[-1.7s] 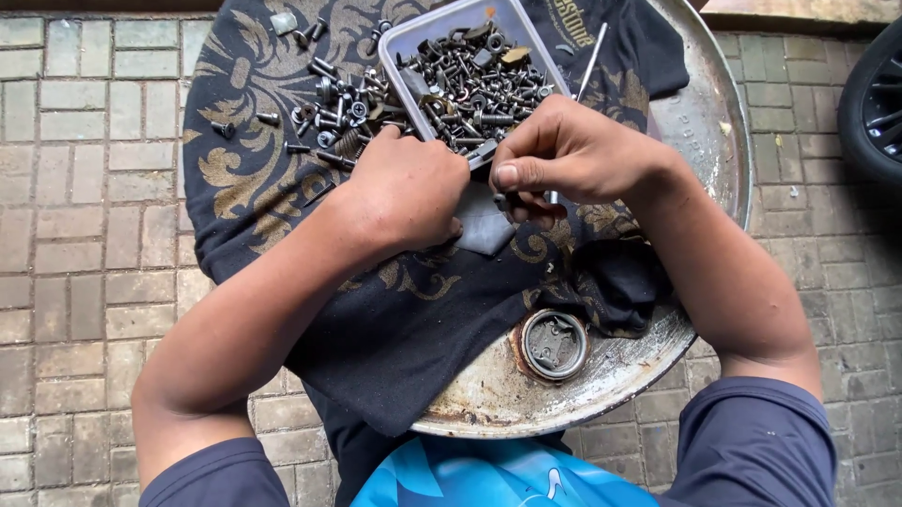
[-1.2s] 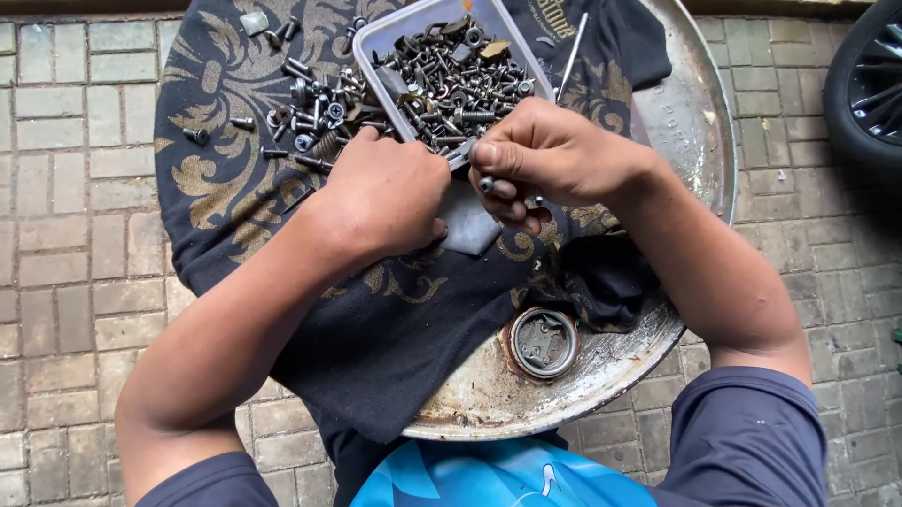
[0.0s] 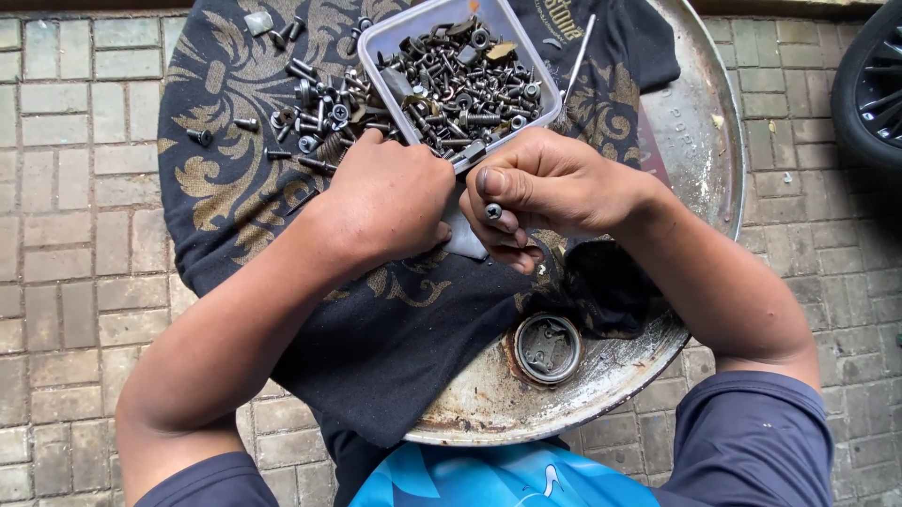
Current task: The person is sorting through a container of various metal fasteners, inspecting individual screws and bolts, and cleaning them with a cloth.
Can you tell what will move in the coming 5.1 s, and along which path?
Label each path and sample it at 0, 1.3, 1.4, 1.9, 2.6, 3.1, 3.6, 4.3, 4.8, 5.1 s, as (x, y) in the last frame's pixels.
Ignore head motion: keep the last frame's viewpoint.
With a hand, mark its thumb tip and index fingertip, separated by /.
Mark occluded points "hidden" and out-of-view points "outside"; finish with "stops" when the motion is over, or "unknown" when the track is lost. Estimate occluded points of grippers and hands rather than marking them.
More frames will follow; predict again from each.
small dark metal screw: (493, 211) (482, 200) (480, 200) hidden hidden hidden hidden hidden (503, 229) (505, 214)
gray sandpaper piece: (467, 232) (467, 232) (467, 232) (466, 237) (520, 248) stops
small key tool with gray flag handle: hidden hidden hidden (374, 227) hidden hidden (368, 182) stops
left hand: (447, 229)/(427, 200) (448, 230)/(429, 198) (448, 230)/(427, 199) (393, 195)/(368, 185) (406, 233)/(399, 208) (394, 174)/(373, 172) (482, 197)/(482, 186) (465, 199)/(440, 214) (463, 212)/(446, 207) (471, 237)/(457, 223)
right hand: (479, 167)/(516, 228) (477, 159)/(491, 213) (476, 165)/(489, 214) (457, 242)/(455, 232) (525, 181)/(527, 166) (531, 187)/(537, 175) (534, 193)/(532, 186) (532, 211)/(527, 205) (513, 234)/(509, 224) (517, 221)/(517, 209)

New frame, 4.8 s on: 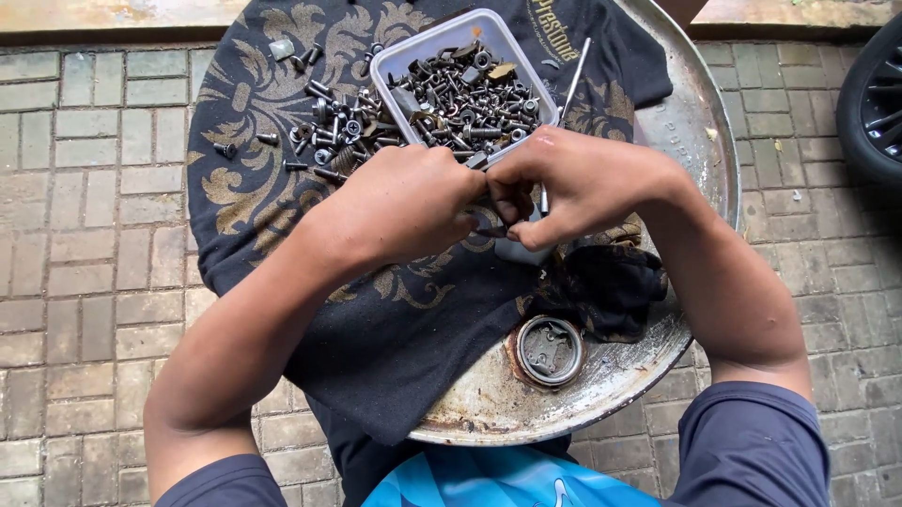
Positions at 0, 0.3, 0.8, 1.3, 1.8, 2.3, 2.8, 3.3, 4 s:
reddish sandpaper strip: hidden hidden (482, 211) (484, 246) hidden hidden hidden hidden hidden
left hand: (468, 215)/(452, 210) (476, 238)/(463, 226) (482, 219)/(504, 209) (466, 261)/(443, 265) (457, 266)/(447, 248) (459, 255)/(457, 230) (465, 271)/(454, 230) (456, 261)/(446, 221) (457, 272)/(460, 223)
right hand: (515, 235)/(511, 226) (519, 222)/(519, 211) (529, 217)/(526, 212) (509, 228)/(503, 220) (484, 231)/(479, 219) (499, 218)/(501, 211) (507, 214)/(510, 210) (494, 244)/(488, 238) (508, 267)/(483, 254)

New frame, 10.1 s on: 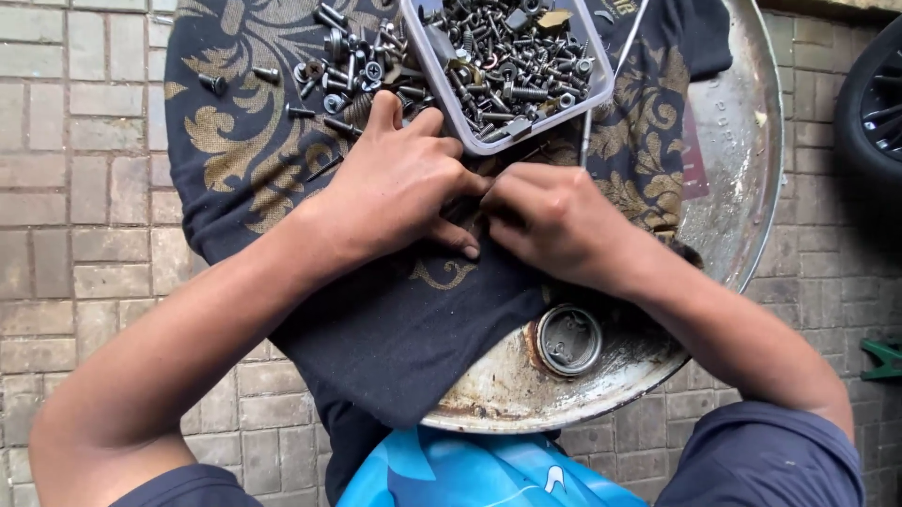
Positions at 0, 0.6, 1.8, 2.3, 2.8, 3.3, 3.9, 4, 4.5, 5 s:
small dark metal screw: hidden hidden hidden hidden hidden hidden hidden (488, 238) (520, 201) (515, 191)
right hand: (488, 228)/(488, 218) (486, 229)/(487, 219) (481, 239)/(483, 227) (491, 228)/(492, 222) (480, 239)/(488, 234) (487, 227)/(489, 217) (492, 223)/(485, 215) (494, 227)/(487, 217) (529, 184)/(513, 179) (527, 177)/(511, 171)

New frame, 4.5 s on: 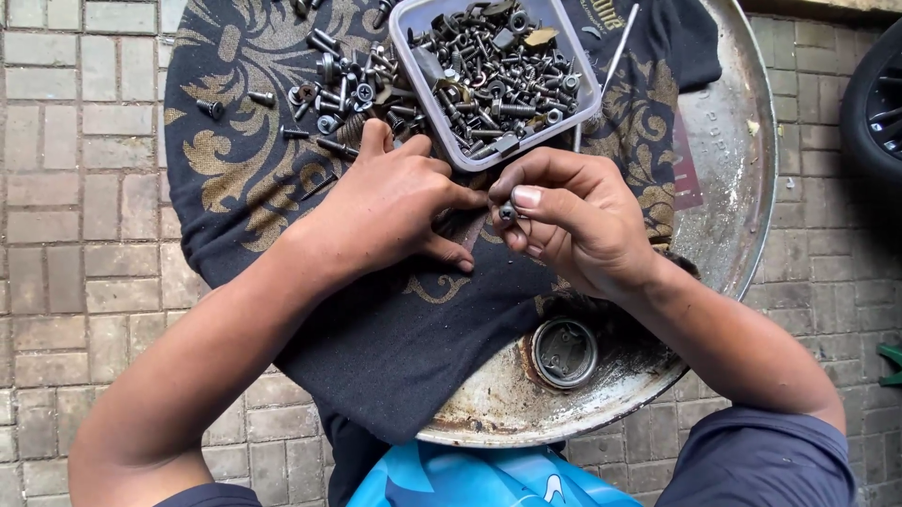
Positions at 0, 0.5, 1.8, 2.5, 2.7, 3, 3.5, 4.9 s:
small key tool with gray flag handle: hidden hidden (427, 194) (405, 170) stops
left hand: (470, 276)/(483, 206) (468, 275)/(482, 207) (464, 185)/(447, 180) (531, 304)/(502, 260) (534, 301)/(503, 258) (537, 302)/(504, 256) (537, 299)/(504, 255) (530, 286)/(503, 255)
right hand: (516, 196)/(500, 190) (514, 189)/(499, 183) (556, 198)/(551, 188) (559, 234)/(565, 224) (557, 231)/(565, 226) (558, 234)/(564, 225) (562, 218)/(564, 212) (557, 244)/(565, 230)

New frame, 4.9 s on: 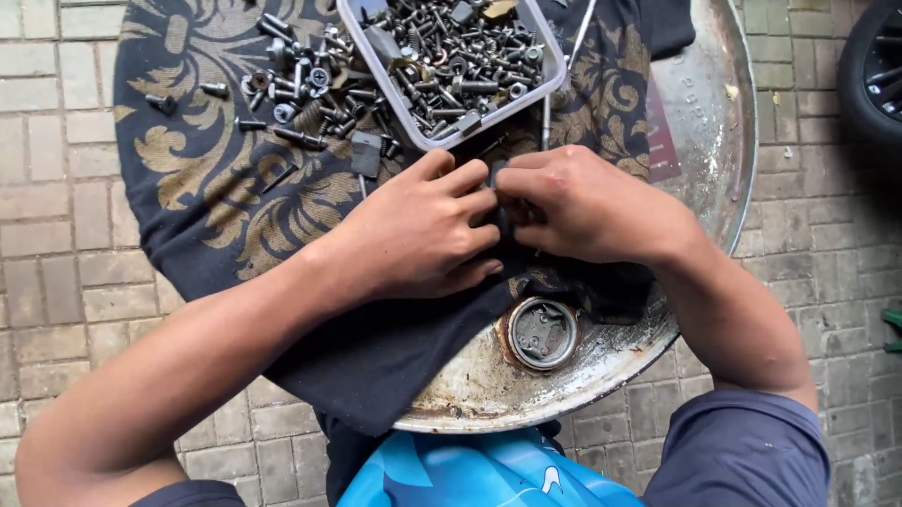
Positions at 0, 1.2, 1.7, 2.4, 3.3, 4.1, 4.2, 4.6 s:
gray sandpaper piece: (503, 208) (508, 202) (511, 202) (512, 201) (522, 208) (514, 202) (512, 208) (511, 216)
left hand: (501, 267)/(473, 237) (497, 266)/(473, 238) (498, 267)/(471, 240) (497, 265)/(473, 236) (496, 272)/(502, 225) (494, 231)/(475, 224) (496, 231)/(475, 227) (495, 245)/(498, 172)
right hand: (528, 223)/(534, 208) (528, 215)/(546, 208) (525, 206)/(535, 201) (522, 194)/(540, 194) (521, 167)/(517, 156) (531, 153)/(517, 145) (525, 155)/(515, 149) (521, 188)/(517, 178)

